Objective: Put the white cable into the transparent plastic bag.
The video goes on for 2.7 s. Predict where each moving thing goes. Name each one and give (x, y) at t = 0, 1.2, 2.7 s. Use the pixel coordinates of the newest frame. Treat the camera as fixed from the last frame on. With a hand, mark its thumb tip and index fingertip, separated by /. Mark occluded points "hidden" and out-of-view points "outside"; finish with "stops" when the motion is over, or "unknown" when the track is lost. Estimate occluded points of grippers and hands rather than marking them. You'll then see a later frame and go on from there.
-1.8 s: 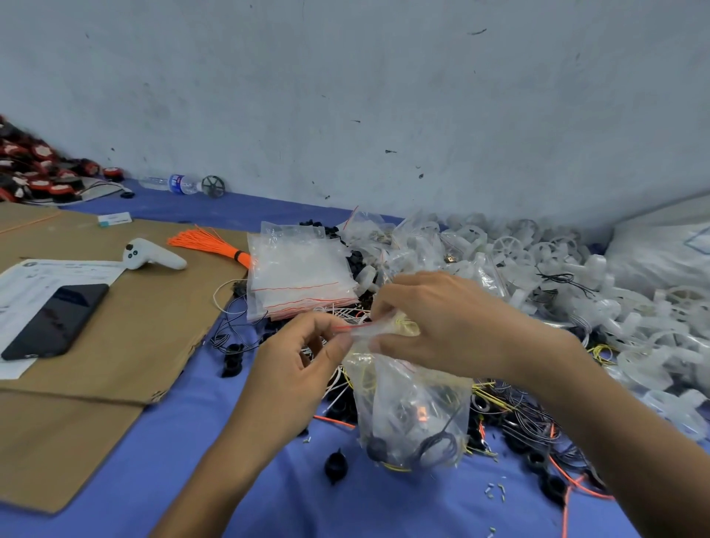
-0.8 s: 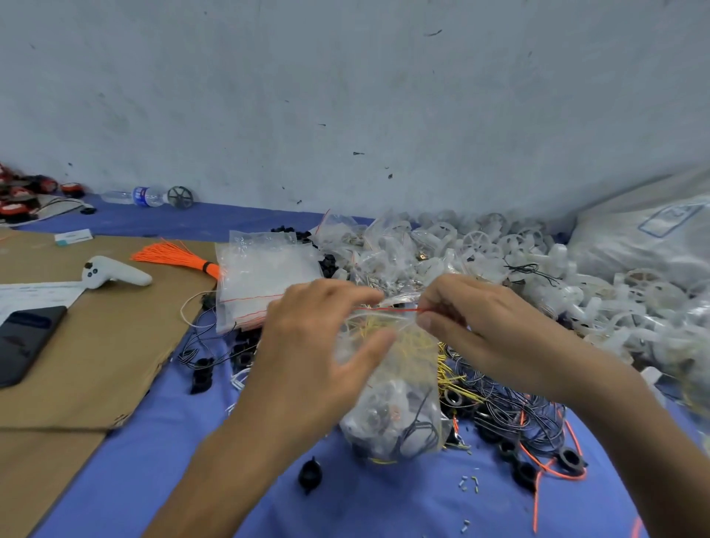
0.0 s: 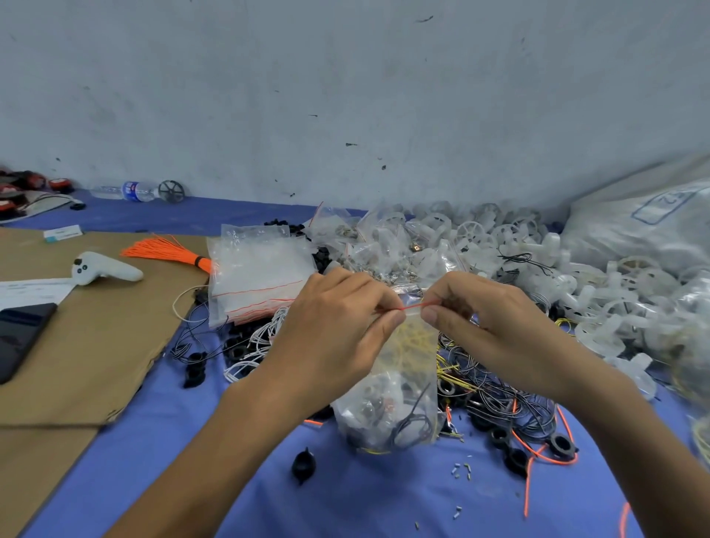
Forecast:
left hand: (401, 312)/(393, 313) (384, 326)/(378, 321) (327, 345)/(327, 334)
right hand: (423, 314)/(427, 317) (409, 327)/(414, 324) (362, 345)/(372, 343)

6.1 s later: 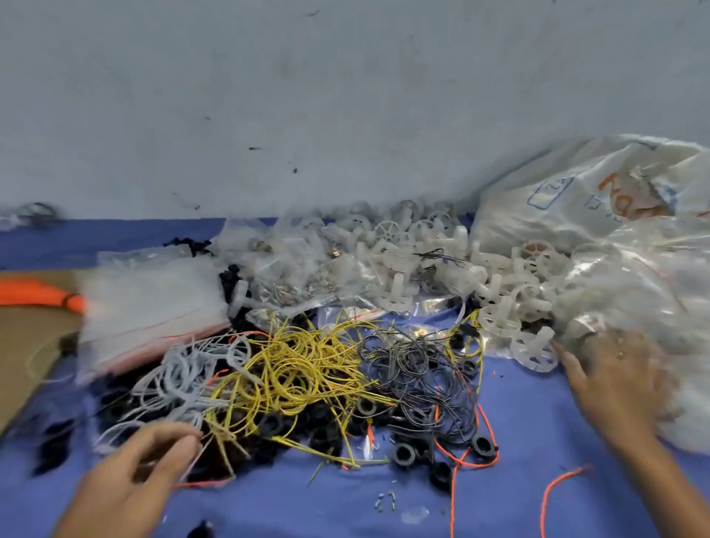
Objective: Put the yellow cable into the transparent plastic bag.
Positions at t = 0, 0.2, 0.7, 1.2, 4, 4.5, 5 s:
transparent zip bag with red seal: hidden hidden (148, 296) (136, 312) outside (220, 504) (182, 427)

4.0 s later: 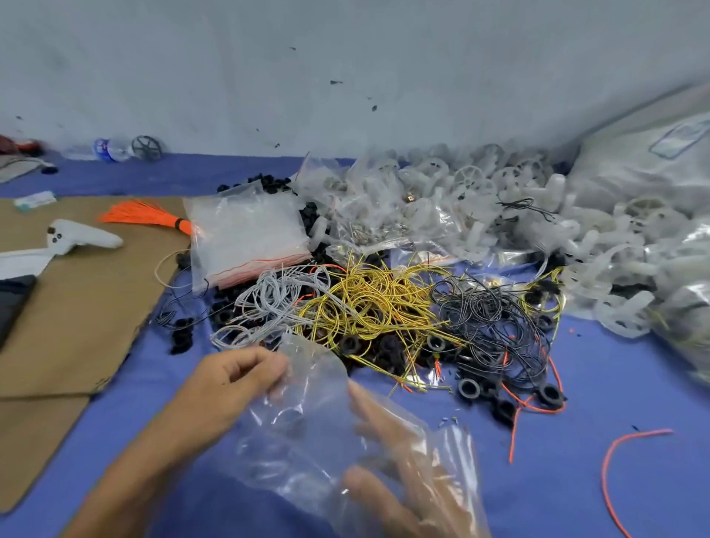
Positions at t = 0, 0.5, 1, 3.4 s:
transparent zip bag with red seal: (349, 444) (331, 388) (309, 322) (366, 319)

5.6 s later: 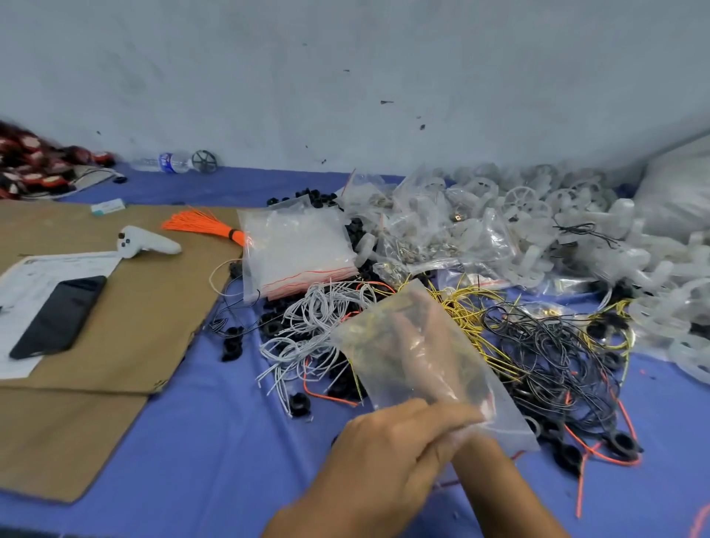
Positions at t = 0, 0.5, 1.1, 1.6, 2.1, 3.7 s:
transparent zip bag with red seal: (427, 366) (444, 401) (443, 427) (436, 379) (429, 370) (449, 393)
coiled yellow cable: hidden (411, 352) (416, 366) (418, 364) (415, 360) (408, 365)
coiled white cable: hidden (288, 338) (264, 326) (412, 437) (470, 451) (432, 378)
left hand: (470, 440)/(490, 401) (442, 418)/(455, 392) (261, 323)/(256, 329) (409, 461)/(391, 448) (442, 486)/(455, 439) (465, 453)/(456, 454)

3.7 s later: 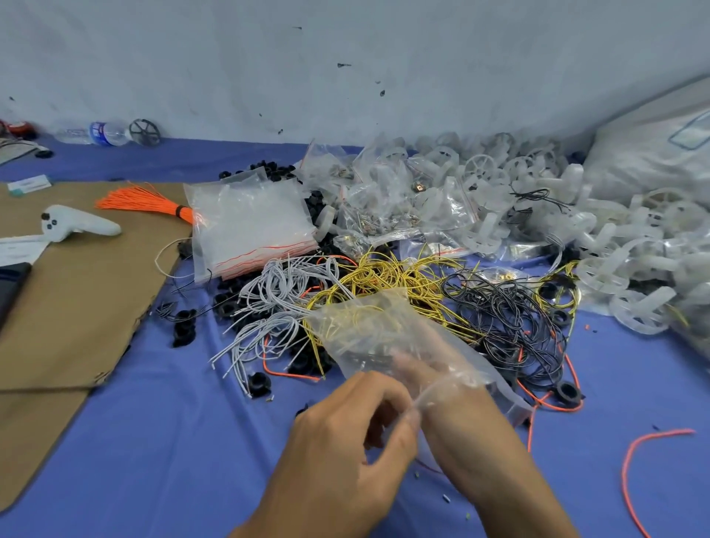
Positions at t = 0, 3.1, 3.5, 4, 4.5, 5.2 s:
transparent zip bag with red seal: (405, 361) (456, 278) (450, 269) (438, 287) (406, 296) (380, 283)
coiled yellow cable: (364, 335) (449, 310) (417, 318) (380, 328) (346, 337) (349, 322)
coiled white cable: (383, 346) (492, 297) hidden hidden hidden hidden
white plastic reel: (642, 311) (612, 231) (492, 224) (400, 338) (377, 343) (381, 330)
left hand: (420, 418)/(411, 419) (437, 286)/(428, 227) (414, 277)/(439, 188) (414, 290)/(440, 191) (376, 276)/(393, 189) (348, 273)/(343, 202)
right hand: (394, 365)/(380, 329) (635, 216)/(636, 217) (566, 179)/(540, 178) (479, 31)/(474, 50) (491, 252)/(456, 280) (466, 206)/(451, 205)

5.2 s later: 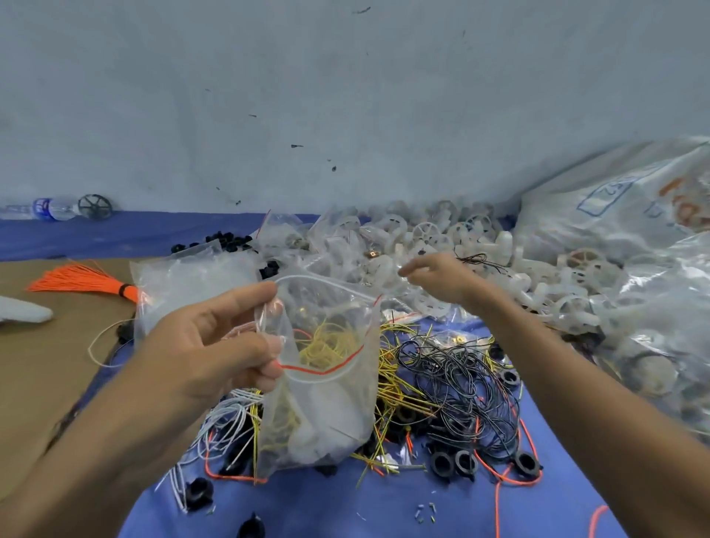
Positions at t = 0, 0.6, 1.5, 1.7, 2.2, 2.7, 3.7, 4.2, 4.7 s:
transparent zip bag with red seal: (318, 377) (328, 372) (312, 394) (319, 397) (315, 397) (305, 391) (320, 441) (315, 452) (309, 459)
coiled yellow cable: (286, 424) (278, 426) (259, 441) (270, 436) (266, 432) (279, 425) (308, 480) (303, 485) (299, 492)
white plastic reel: (318, 433) (302, 429) (290, 448) (300, 441) (302, 440) (288, 435) (308, 496) (307, 498) (303, 502)
small clear packet of parts: (410, 283) (416, 210) (292, 324) (326, 388) (323, 405) (306, 411) (318, 458) (315, 463) (310, 463)
left hand: (284, 372)/(281, 294) (299, 350)/(302, 284) (301, 361)/(320, 285) (292, 374)/(307, 278) (279, 379)/(284, 377) (259, 330)/(239, 330) (254, 354)/(240, 363) (246, 370)/(240, 364) (274, 374)/(271, 357)
right hand: (411, 276)/(397, 276) (416, 186)/(411, 172) (314, 309)/(317, 325) (316, 370)/(332, 379) (331, 348)/(301, 354) (366, 344)/(377, 342) (315, 367)/(308, 316) (259, 368)/(272, 364) (268, 374)/(282, 373)

